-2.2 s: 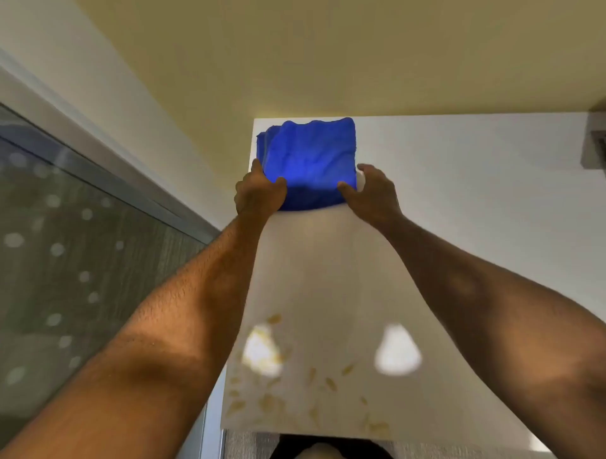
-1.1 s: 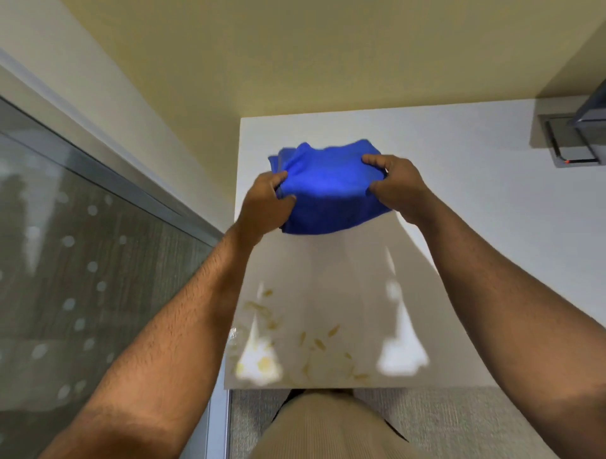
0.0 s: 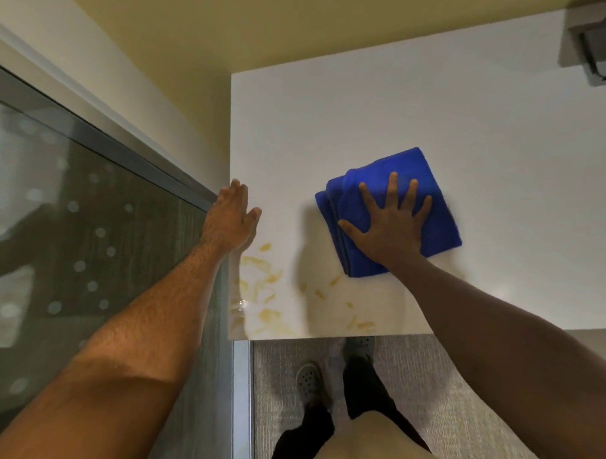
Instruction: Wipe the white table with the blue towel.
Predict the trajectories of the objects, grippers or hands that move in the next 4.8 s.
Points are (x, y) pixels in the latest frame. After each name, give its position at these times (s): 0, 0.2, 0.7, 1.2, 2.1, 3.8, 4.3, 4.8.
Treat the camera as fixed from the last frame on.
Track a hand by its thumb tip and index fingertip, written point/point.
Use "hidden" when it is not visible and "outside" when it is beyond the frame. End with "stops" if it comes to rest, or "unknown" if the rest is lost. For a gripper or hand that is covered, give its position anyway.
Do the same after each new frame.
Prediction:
blue towel: (390, 213) (387, 196) (380, 183) (419, 207) (422, 263) (283, 241) (249, 270) (257, 319)
left hand: (256, 208)/(239, 185) (255, 203)/(240, 181) (256, 195)/(244, 172) (254, 192)/(244, 170) (257, 195)/(244, 172) (243, 202)/(243, 178) unknown
right hand: (344, 221)/(366, 187) (347, 199)/(362, 172) (342, 184)/(361, 157) (380, 207)/(405, 188) (385, 248)/(403, 223) (258, 245)/(262, 220) (219, 287)/(230, 271) (251, 342)/(237, 324)

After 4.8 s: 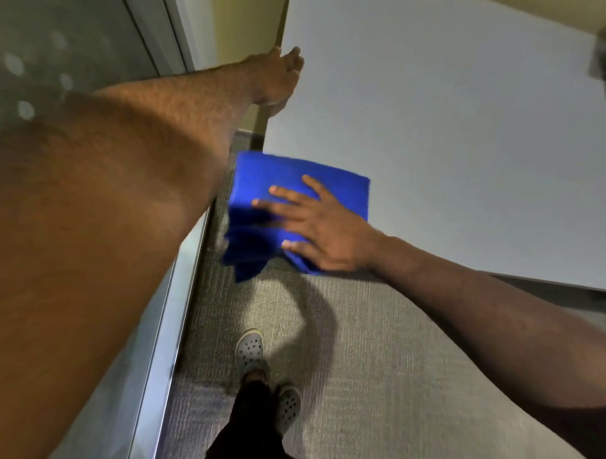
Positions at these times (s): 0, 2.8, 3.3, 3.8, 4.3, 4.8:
blue towel: (296, 215) (285, 221) (280, 217) (356, 227) (373, 193) (386, 155)
left hand: (296, 64)/(299, 49) (294, 98)/(284, 108) (314, 91)/(301, 110) (308, 87)/(300, 104) (313, 99)/(304, 91) (307, 109)/(296, 103)
right hand: (284, 241)/(263, 219) (255, 226)/(282, 199) (245, 252)/(240, 216) (330, 218)/(339, 191) (324, 169)/(366, 143) (339, 132)/(376, 114)

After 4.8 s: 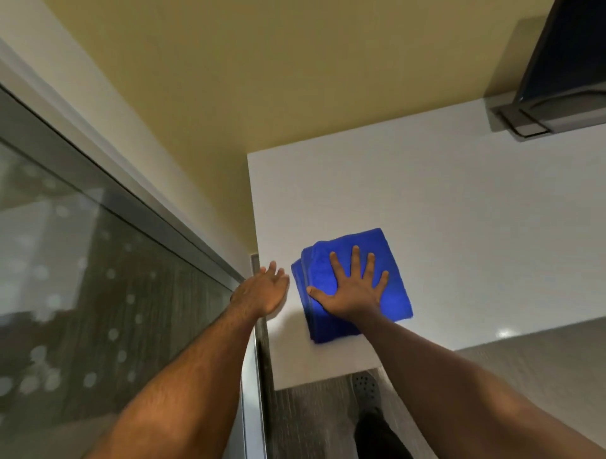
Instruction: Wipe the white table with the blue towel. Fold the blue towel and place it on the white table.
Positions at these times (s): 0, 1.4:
left hand: (285, 275)/(279, 265) (320, 293)/(318, 275)
right hand: (311, 287)/(334, 254) (381, 273)/(373, 252)

